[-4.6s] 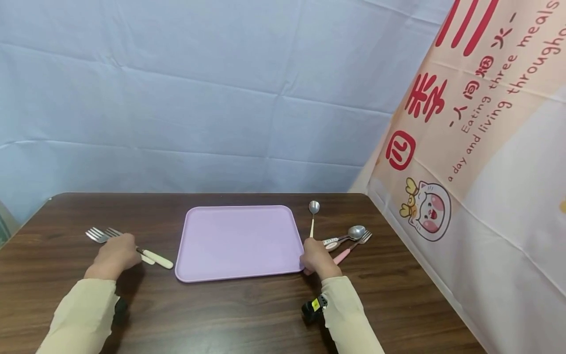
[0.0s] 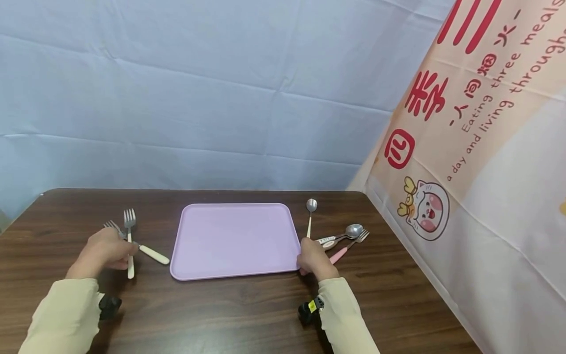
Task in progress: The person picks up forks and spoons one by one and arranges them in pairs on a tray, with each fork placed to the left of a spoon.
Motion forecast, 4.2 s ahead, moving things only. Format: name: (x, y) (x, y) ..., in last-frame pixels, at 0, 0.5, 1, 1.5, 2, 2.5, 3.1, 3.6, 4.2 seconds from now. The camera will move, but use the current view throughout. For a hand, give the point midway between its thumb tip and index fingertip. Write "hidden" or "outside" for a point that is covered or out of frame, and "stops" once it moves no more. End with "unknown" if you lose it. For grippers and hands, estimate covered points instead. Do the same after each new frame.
fork with slim cream handle: (130, 243) (152, 242) (165, 241) (178, 238) (187, 238) stops
left hand: (136, 252) (157, 251) (172, 249) (183, 247) (192, 245) stops

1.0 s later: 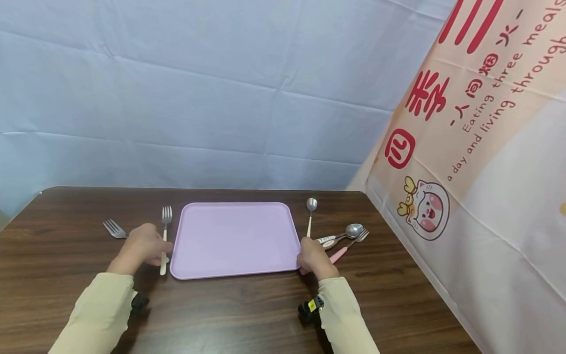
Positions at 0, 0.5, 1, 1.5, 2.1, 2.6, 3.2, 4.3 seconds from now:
fork with slim cream handle: (164, 240) (178, 237) (187, 237) stops
left hand: (171, 248) (183, 246) (192, 244) (194, 243) (193, 244) (193, 243) (192, 244) (198, 256)

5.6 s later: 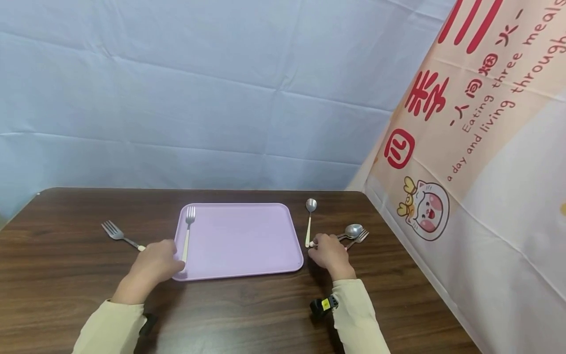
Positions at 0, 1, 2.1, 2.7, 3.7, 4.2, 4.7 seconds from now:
right hand: (319, 248) (322, 239) (320, 236) (323, 238) (328, 235) stops

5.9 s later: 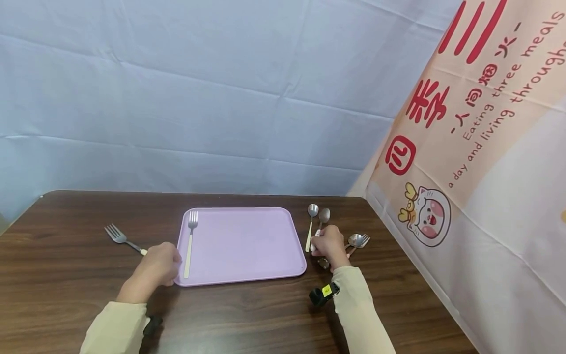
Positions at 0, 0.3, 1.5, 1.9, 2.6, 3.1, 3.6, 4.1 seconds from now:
spoon with white printed handle: (319, 230) (310, 228) (279, 230) (268, 231) (250, 235) (238, 237) (226, 239) (216, 241)
right hand: (320, 241) (314, 237) (285, 240) (276, 243) (258, 248) (245, 250) (234, 253) (224, 254)

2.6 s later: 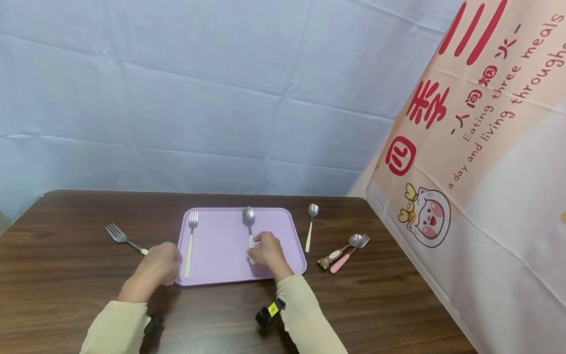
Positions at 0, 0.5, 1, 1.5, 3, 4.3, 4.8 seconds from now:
spoon with white printed handle: (250, 235) (238, 237) (227, 239) (216, 240) (207, 241) stops
right hand: (258, 247) (246, 250) (235, 252) (224, 254) (215, 259) stops

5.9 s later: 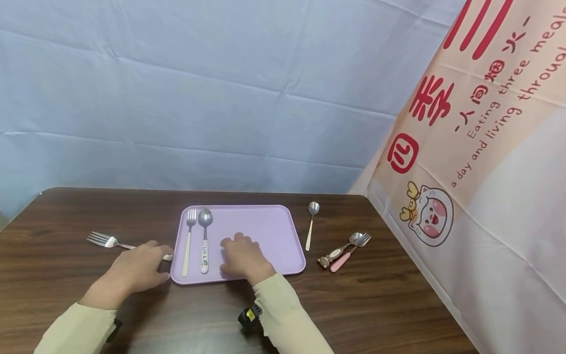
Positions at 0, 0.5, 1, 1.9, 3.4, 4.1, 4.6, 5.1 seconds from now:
fork with thick cream handle: (131, 247) (131, 247) (131, 247) (130, 248) (144, 244) stops
left hand: (177, 265) (167, 261) (162, 258) (165, 255) (146, 264) (145, 263) stops
right hand: (232, 256) (255, 252) (275, 251) (296, 255) (308, 251) stops

